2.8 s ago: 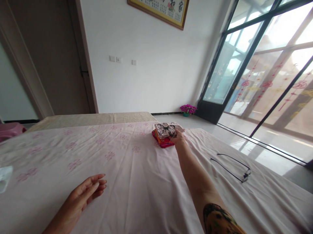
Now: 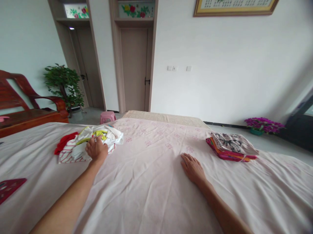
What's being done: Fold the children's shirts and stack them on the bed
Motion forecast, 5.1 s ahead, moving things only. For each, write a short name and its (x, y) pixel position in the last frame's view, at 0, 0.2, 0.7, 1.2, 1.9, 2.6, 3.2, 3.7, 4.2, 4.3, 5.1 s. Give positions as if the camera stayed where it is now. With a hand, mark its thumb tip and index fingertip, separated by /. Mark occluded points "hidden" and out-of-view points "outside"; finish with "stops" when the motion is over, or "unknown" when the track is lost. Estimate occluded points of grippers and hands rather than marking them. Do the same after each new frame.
white CHINA T-shirt: (86, 149) (98, 148) (128, 154) (141, 157) (153, 157) (155, 156) (160, 158) (163, 154) (160, 146) (168, 124) (168, 146)
left hand: (106, 142)/(105, 137) (101, 143)/(98, 140) (148, 152)/(149, 149) (128, 152)/(126, 146) (157, 177)/(158, 176) (137, 153)/(137, 152) (135, 154)/(133, 149) (133, 141)/(131, 141) unknown

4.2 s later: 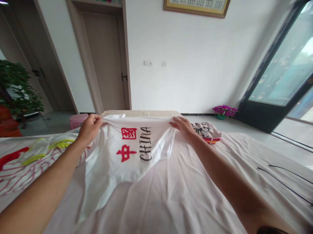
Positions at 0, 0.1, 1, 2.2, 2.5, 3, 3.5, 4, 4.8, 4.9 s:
white CHINA T-shirt: (133, 146) (138, 121) (144, 144) (143, 157) stops
right hand: (173, 115)/(173, 118) (181, 104)/(177, 106) (179, 159)/(176, 160) (190, 168)/(183, 169) (145, 157)/(143, 148) (164, 149)/(166, 142) (137, 147)/(138, 140) (160, 136)/(162, 132) (142, 164)/(144, 153) (152, 161)/(154, 151)

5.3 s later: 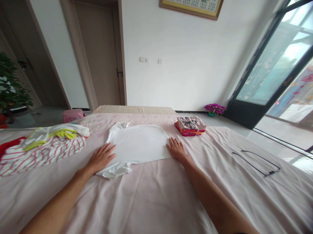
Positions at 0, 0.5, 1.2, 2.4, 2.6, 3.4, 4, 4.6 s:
white CHINA T-shirt: (138, 145) (137, 145) (138, 144) (137, 137) (137, 138) (136, 137) (136, 141) (138, 140)
left hand: (113, 155)/(115, 146) (104, 167)/(107, 162) (112, 156)/(109, 159) (112, 136)/(107, 134) unknown
right hand: (168, 145)/(170, 139) (169, 145)/(170, 140) (167, 146)/(165, 146) (165, 136)/(165, 133) (165, 138)/(166, 132) (164, 143)/(160, 142) (170, 147)/(163, 147) unknown

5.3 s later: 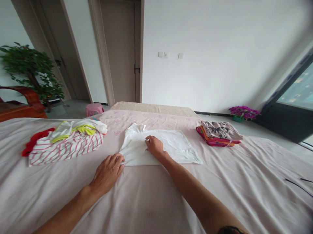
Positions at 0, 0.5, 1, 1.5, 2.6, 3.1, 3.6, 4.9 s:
left hand: (123, 164)/(124, 163) (140, 153)/(140, 146) (138, 154)/(139, 145) (138, 153)/(138, 145) (140, 158)/(141, 148) (133, 140)/(133, 140) unknown
right hand: (147, 141)/(146, 139) (142, 159)/(142, 146) (182, 148)/(181, 147) (190, 145)/(188, 145) (175, 162)/(171, 150) (185, 150)/(184, 143) (185, 149)/(184, 144) (184, 136)/(180, 135)

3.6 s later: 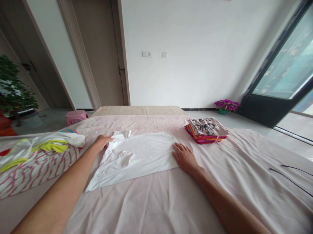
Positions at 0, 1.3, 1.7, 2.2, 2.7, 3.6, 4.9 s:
right hand: (173, 152)/(173, 146) (171, 138)/(167, 137) (178, 148)/(170, 146) (130, 160)/(126, 145) (136, 171)/(121, 164) (129, 170)/(120, 161) (125, 178)/(115, 174)

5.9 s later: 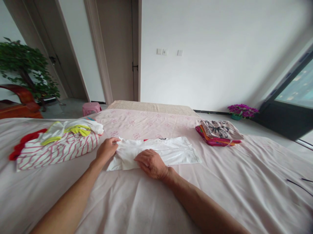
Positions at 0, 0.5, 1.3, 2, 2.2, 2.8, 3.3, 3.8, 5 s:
white CHINA T-shirt: (156, 152) (158, 152) (158, 153) (158, 154) (158, 154) (158, 153) (158, 153) (153, 153) (144, 152)
right hand: (138, 165)/(134, 162) (145, 150)/(144, 140) (191, 145)/(188, 139) (194, 145)/(188, 144) (180, 141)/(178, 134) (187, 145)/(186, 141) (187, 148)/(190, 147) (171, 140)/(171, 140) (165, 145)/(167, 140)

